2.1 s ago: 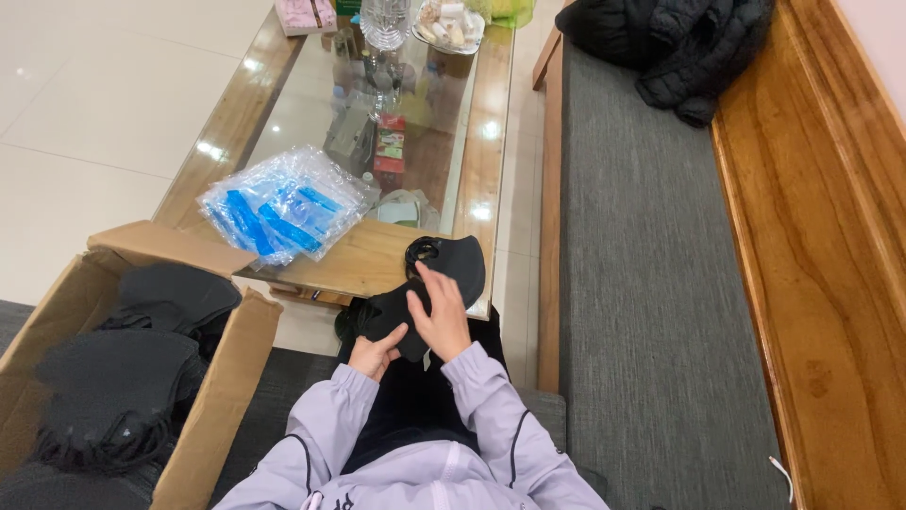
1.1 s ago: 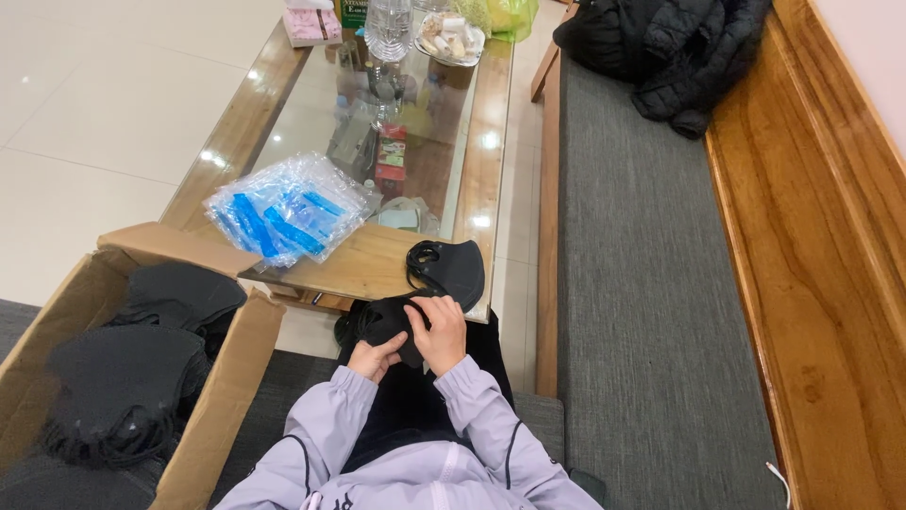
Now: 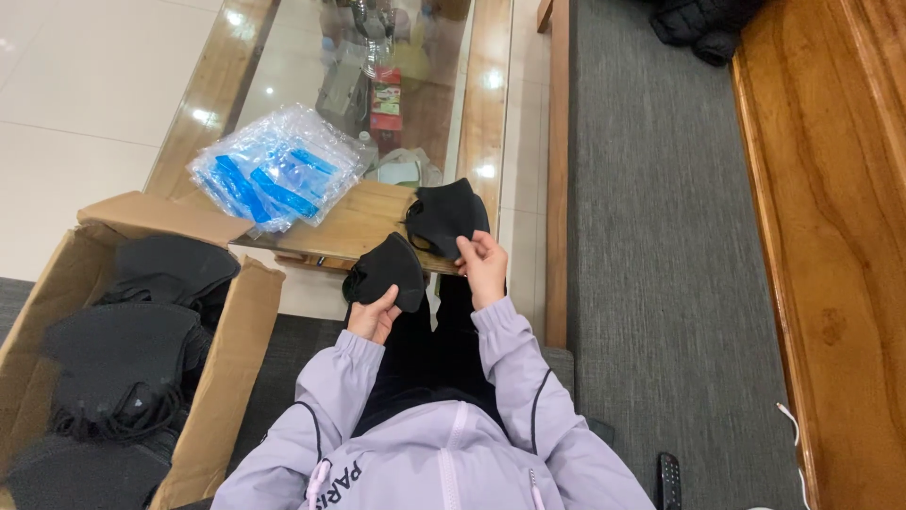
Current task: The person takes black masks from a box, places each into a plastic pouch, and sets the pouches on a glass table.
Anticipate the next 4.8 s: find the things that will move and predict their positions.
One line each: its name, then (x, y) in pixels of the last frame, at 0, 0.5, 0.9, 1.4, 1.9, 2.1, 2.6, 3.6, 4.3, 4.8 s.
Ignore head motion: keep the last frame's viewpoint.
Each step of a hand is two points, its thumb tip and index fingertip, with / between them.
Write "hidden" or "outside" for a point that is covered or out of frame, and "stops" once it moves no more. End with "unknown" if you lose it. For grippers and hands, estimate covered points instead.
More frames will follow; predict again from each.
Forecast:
black mask: hidden hidden hidden hidden hidden hidden hidden (393, 266) (450, 217) (454, 229)
left hand: (397, 285)/(389, 274) (397, 285)/(388, 273) (398, 287)/(391, 276) (402, 289)/(393, 273) (405, 289)/(394, 271) (407, 291)/(393, 270) (416, 295)/(401, 272) (400, 287)/(392, 273) stops
right hand: (461, 239)/(463, 235) (473, 240)/(486, 228) (460, 235)/(474, 205) (436, 244)/(437, 218) (418, 252)/(424, 220) (406, 265)/(412, 230) (412, 262)/(409, 243) (409, 285)/(409, 273) (463, 239)/(469, 231) (474, 243)/(485, 231)

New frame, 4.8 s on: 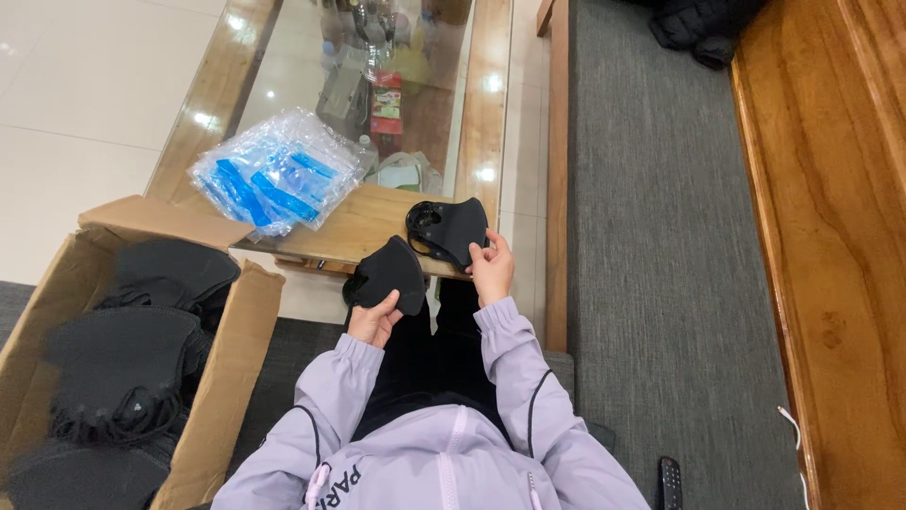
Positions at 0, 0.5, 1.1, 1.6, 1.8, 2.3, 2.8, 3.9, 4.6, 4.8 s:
black mask: hidden hidden hidden hidden hidden hidden (395, 282) (440, 223) (454, 230) (452, 230)
left hand: (397, 292)/(386, 276) (397, 291)/(388, 277) (400, 294)/(389, 276) (403, 293)/(392, 275) (406, 296)/(395, 277) (414, 298)/(399, 278) (415, 300)/(400, 279) (403, 294)/(393, 284) stops
right hand: (473, 245)/(484, 233) (474, 246)/(488, 231) (472, 247)/(479, 229) (416, 283)/(424, 249) (419, 283)/(426, 249) (419, 268)/(415, 246) (414, 267)/(414, 262) (457, 244)/(461, 240) (470, 247)/(486, 233) (470, 249)/(483, 229)

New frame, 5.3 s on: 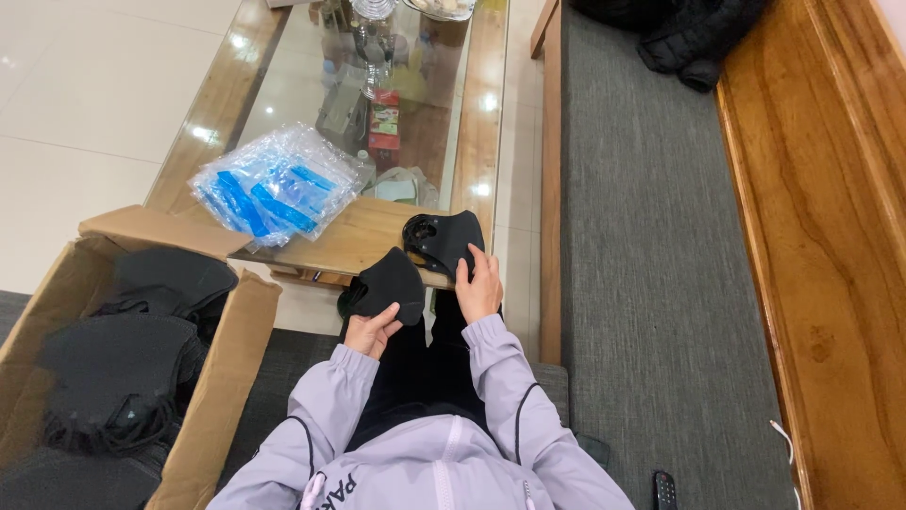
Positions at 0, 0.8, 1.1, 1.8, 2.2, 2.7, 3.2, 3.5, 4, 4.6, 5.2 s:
black mask: hidden hidden hidden (392, 295) (390, 282) (410, 262) (451, 240) stops
right hand: (462, 259)/(469, 245) (412, 285)/(427, 257) (418, 289)/(422, 260) (412, 279)/(413, 268) (408, 296)/(404, 283) (434, 266)/(435, 258) (470, 252)/(479, 246) (471, 255)/(490, 242) (435, 257)/(438, 231) (421, 266)/(421, 245) (408, 283)/(410, 245)

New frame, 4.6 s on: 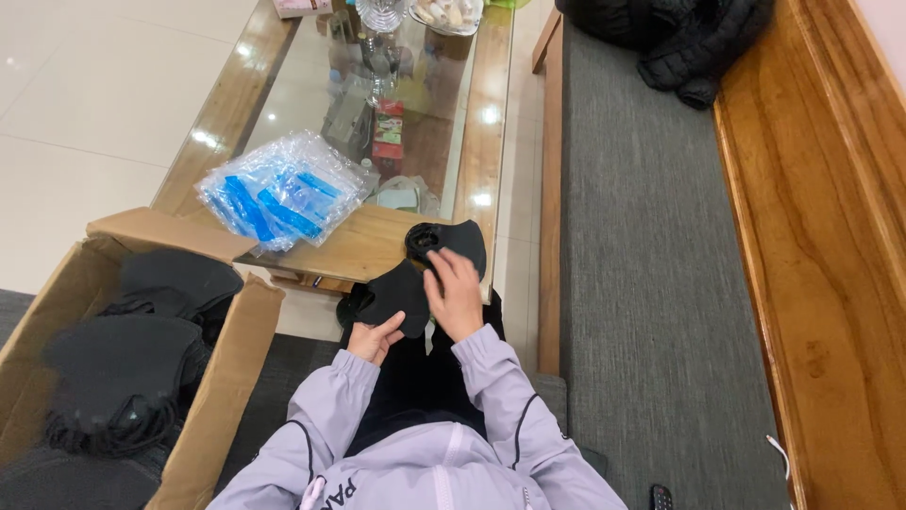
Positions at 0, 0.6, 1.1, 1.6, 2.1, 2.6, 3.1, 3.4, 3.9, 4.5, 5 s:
black mask: hidden hidden (396, 301) (392, 288) (438, 245) (452, 250) stops
right hand: (427, 272)/(427, 251) (414, 288)/(417, 251) (410, 283)/(416, 282) (412, 298)/(408, 289) (459, 264)/(461, 259) (470, 262)/(481, 253) (470, 262)/(477, 248) (469, 261)/(476, 248) (468, 259)/(477, 246) (415, 296)/(425, 270) (421, 295)/(422, 286)

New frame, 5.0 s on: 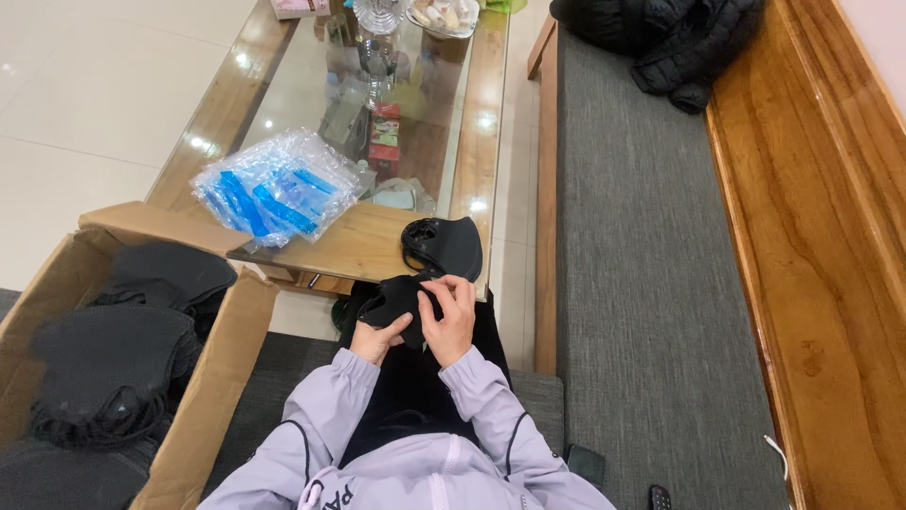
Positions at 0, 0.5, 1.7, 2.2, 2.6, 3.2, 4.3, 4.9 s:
black mask: (399, 299) (398, 291) (450, 228) (456, 237) (456, 245) stops
right hand: (421, 292)/(422, 283) (411, 310)/(410, 297) (457, 252)/(459, 247) (471, 255)/(478, 245) (470, 260)/(482, 249) (468, 264)/(476, 248) (435, 278)/(439, 267) (419, 301)/(425, 267)

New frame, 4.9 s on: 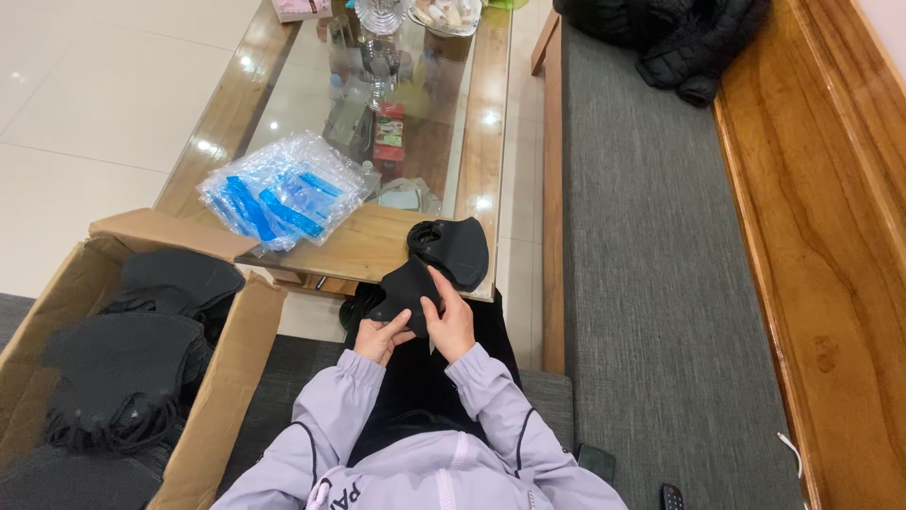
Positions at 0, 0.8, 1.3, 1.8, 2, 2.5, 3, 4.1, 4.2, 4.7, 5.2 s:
bunch of black masks: (401, 295) (388, 291) (395, 292) (396, 288) (395, 287) (393, 287) (394, 288) (390, 291) (403, 275) (451, 244) (453, 244)
black mask: hidden (398, 284) (423, 244) (457, 241) (456, 244) (454, 244) (452, 244) (456, 243) (456, 243) hidden hidden
right hand: (423, 301)/(428, 267) (412, 305)/(409, 295) (443, 260)/(451, 254) (474, 254)/(484, 246) (472, 258)/(485, 248) (470, 260)/(491, 241) (469, 259)/(476, 243) (417, 289)/(417, 280) (425, 278)/(426, 269) (472, 252)/(480, 242) (462, 255)/(497, 238)

